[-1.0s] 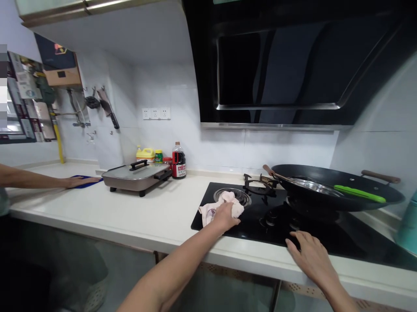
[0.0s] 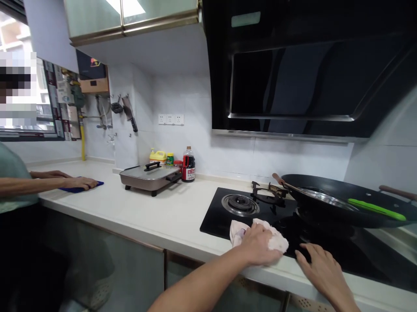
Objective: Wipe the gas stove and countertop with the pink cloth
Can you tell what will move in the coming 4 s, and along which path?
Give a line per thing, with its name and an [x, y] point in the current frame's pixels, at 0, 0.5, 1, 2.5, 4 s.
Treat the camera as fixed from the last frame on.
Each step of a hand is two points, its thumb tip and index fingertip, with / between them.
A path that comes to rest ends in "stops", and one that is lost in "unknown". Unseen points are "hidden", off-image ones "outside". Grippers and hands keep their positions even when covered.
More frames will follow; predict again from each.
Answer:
pink cloth: [259, 237] [223, 221] [187, 219] [250, 242] [254, 274]
left hand: [284, 258]/[276, 240] [237, 214]/[230, 209] [195, 206]/[189, 205] [273, 240]/[263, 229] [278, 286]/[265, 260]

